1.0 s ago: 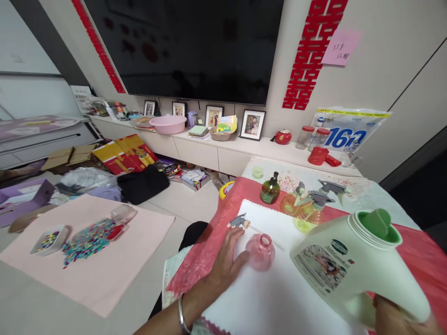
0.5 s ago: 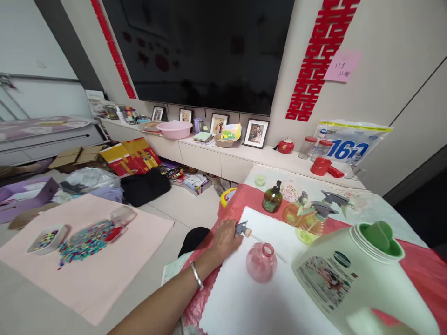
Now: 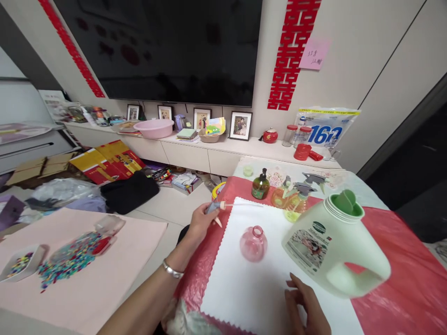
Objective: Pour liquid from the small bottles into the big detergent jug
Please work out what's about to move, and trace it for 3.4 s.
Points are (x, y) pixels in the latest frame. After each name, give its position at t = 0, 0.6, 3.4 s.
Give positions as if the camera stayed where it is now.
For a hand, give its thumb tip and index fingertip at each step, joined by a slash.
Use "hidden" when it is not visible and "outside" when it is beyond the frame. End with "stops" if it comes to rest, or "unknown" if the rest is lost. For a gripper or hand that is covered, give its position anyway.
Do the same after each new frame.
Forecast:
grey and pink trigger spray head with tube: (215, 207) (216, 186) (253, 228)
left hand: (221, 208)/(218, 206) (221, 188)/(219, 175) (252, 231)/(255, 232)

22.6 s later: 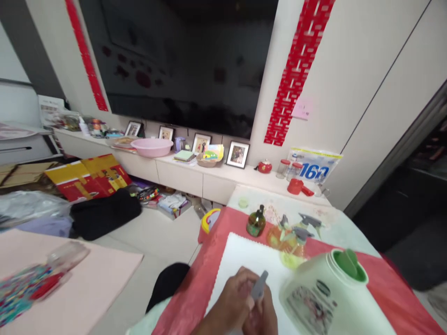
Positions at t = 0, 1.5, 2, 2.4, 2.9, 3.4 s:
grey and pink trigger spray head with tube: (258, 288) (261, 254) (264, 244) (273, 237) (271, 259) (270, 253)
left hand: (260, 289)/(262, 287) (260, 331)/(246, 267) (260, 326)/(244, 268) stops

